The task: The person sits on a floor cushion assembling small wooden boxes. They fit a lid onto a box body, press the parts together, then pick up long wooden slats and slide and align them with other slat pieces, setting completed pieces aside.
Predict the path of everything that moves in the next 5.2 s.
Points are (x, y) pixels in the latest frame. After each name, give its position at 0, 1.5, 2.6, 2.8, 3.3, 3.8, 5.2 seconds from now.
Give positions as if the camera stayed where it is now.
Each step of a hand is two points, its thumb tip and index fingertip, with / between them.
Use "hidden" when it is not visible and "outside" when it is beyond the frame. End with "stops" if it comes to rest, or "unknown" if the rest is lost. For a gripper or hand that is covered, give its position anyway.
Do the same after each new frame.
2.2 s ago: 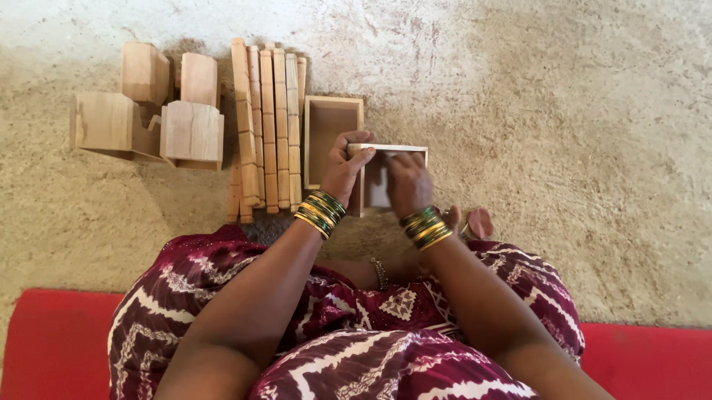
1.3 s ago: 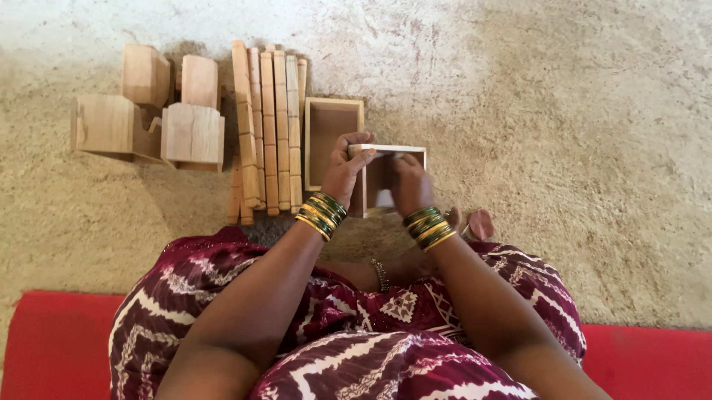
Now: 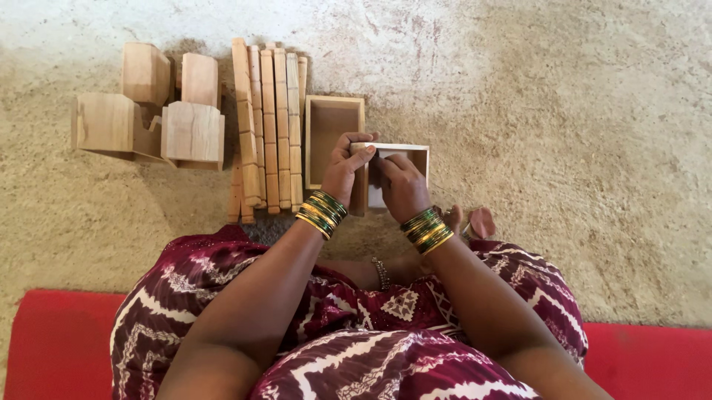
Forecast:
small piece of sandpaper: (377, 164) (382, 165) (404, 162) (397, 161) (374, 190) (389, 168) (398, 160)
right hand: (384, 172)/(379, 163) (382, 169)/(380, 161) (403, 162)/(403, 155) (391, 164)/(389, 155) (371, 187)/(370, 187) (389, 170)/(391, 165) (401, 164)/(403, 160)

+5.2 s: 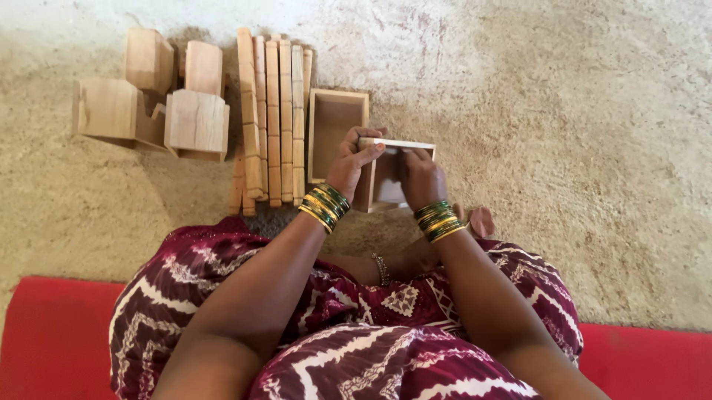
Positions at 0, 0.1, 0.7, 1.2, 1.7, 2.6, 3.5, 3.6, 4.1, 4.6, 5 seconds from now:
small piece of sandpaper: (399, 158) (410, 160) (390, 162) (380, 164) (389, 162) (391, 163) (397, 173) (407, 171) (401, 182) (392, 181) (381, 195)
right hand: (402, 161)/(404, 158) (407, 158)/(408, 157) (396, 165)/(395, 163) (379, 170)/(380, 167) (395, 164)/(393, 162) (388, 168)/(393, 162) (394, 181)/(399, 175) (403, 172)/(410, 170) (398, 187)/(402, 185) (390, 188)/(394, 179) (387, 197)/(383, 194)

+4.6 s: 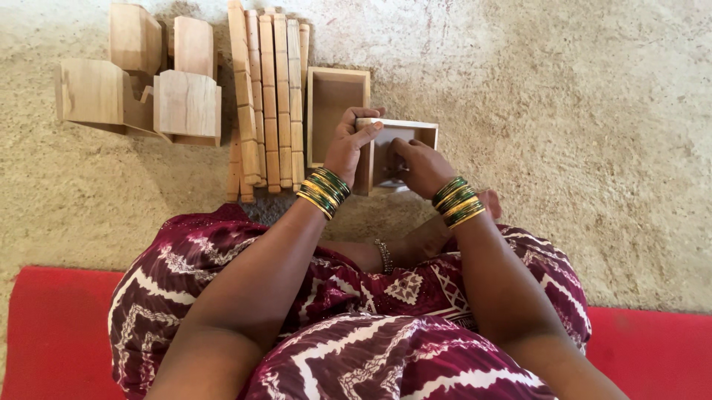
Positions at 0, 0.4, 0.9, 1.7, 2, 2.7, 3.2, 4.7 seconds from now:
shallow open wooden box: (396, 154) (396, 154) (397, 154) (396, 155) (397, 155) (398, 156) (399, 153) (369, 187)
small piece of sandpaper: (395, 163) (385, 178) (384, 178) (379, 167) hidden hidden hidden hidden
left hand: (378, 125)/(374, 117) (377, 125)/(373, 117) (378, 126)/(374, 117) (377, 125)/(374, 116) (380, 124)/(376, 115) (385, 129)/(379, 116) (389, 124)/(369, 97) (344, 185)/(318, 173)
right hand: (394, 170)/(397, 161) (390, 180)/(387, 177) (391, 180)/(386, 176) (375, 164)/(375, 162) (407, 135)/(405, 135) (424, 158)/(429, 157) (426, 164)/(426, 167) (387, 151)/(385, 143)

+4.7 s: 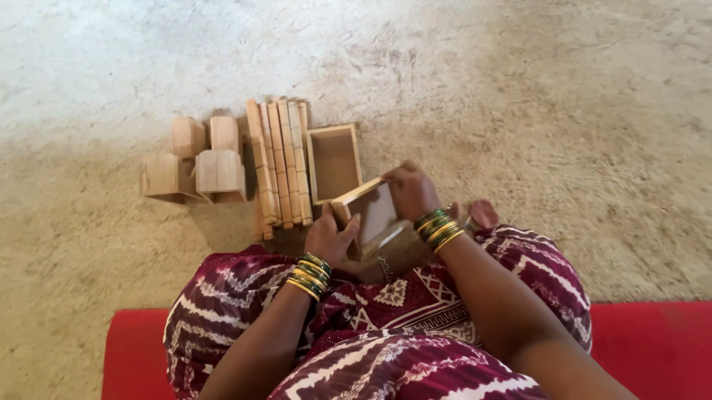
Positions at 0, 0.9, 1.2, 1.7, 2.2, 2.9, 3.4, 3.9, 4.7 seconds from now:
shallow open wooden box: (370, 216) (340, 158) stops
long grooved wooden slat: (261, 162) (261, 162) (261, 162) (261, 162) (262, 165) (360, 199) (361, 193) (364, 188) (364, 183)
small piece of sandpaper: hidden (385, 182) (385, 188) (379, 201) (378, 197) (406, 169) (359, 196) (419, 185) (422, 181)
left hand: (356, 221)/(335, 216) (335, 194)/(340, 221) (331, 196)/(328, 178) (308, 196)/(306, 179) (277, 189)/(266, 190) (326, 205)/(330, 203) (332, 182)/(342, 194) (334, 176)/(336, 185) (336, 168)/(344, 172)
right hand: (389, 186)/(387, 179) (388, 185)/(389, 183) (384, 190)/(384, 187) (382, 200)/(382, 200) (382, 202)/(380, 199) (412, 172)/(415, 169) (362, 201)/(361, 194) (412, 179)/(414, 176) (424, 177)/(422, 172)

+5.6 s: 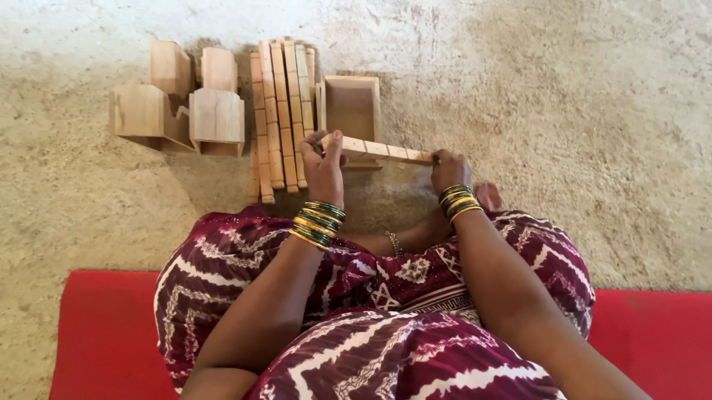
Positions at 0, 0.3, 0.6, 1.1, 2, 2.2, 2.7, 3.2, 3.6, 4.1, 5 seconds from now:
small piece of sandpaper: (431, 160) (420, 155) (418, 158) (426, 164) (385, 157) (434, 167) (364, 147) (402, 157) (397, 160) (436, 170) (429, 166)
left hand: (334, 132)/(330, 132) (339, 130)/(340, 126) (336, 131)/(334, 118) (325, 135)/(341, 138) (330, 133)/(346, 131) (329, 131)/(334, 130) (345, 132)/(345, 122) (344, 133)/(347, 114) (331, 133)/(320, 116) (327, 126)/(334, 120) (325, 127)/(331, 134)
right hand: (433, 157)/(429, 152) (419, 152)/(418, 139) (423, 158)/(422, 141) (436, 163)/(427, 157) (387, 159)/(386, 156) (430, 157)/(432, 155) (370, 151)/(370, 146) (399, 154)/(404, 157) (401, 155)/(401, 159) (434, 159)/(438, 161) (423, 157)/(427, 157)

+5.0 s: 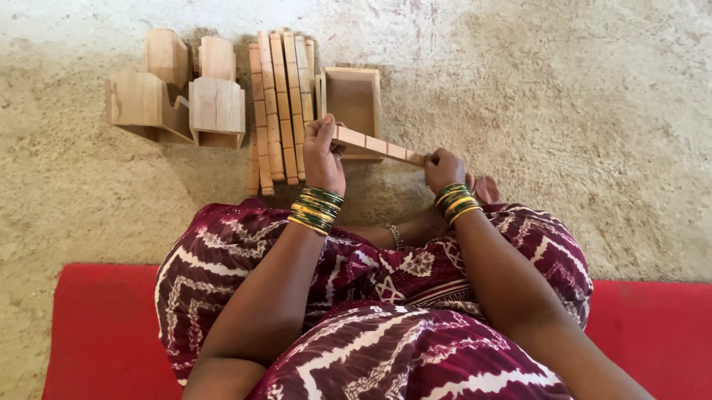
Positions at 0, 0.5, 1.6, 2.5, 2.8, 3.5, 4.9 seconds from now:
long grooved wooden slat: (380, 147) (380, 148) (379, 153) (380, 162) (382, 165) (390, 163) (349, 122)
small piece of sandpaper: (427, 160) hidden (418, 164) (406, 166) (362, 158) hidden hidden
left hand: (325, 119)/(330, 126) (328, 120)/(331, 123) (315, 121)/(326, 125) (305, 122)/(318, 137) (326, 125)/(334, 125) (315, 123)/(310, 144) (354, 143)/(340, 133)
right hand: (421, 151)/(425, 151) (343, 133)/(347, 134) (418, 152)/(424, 155) (412, 153)/(413, 154) (371, 160)/(371, 161) (393, 175)/(383, 150) (382, 171)/(372, 183)

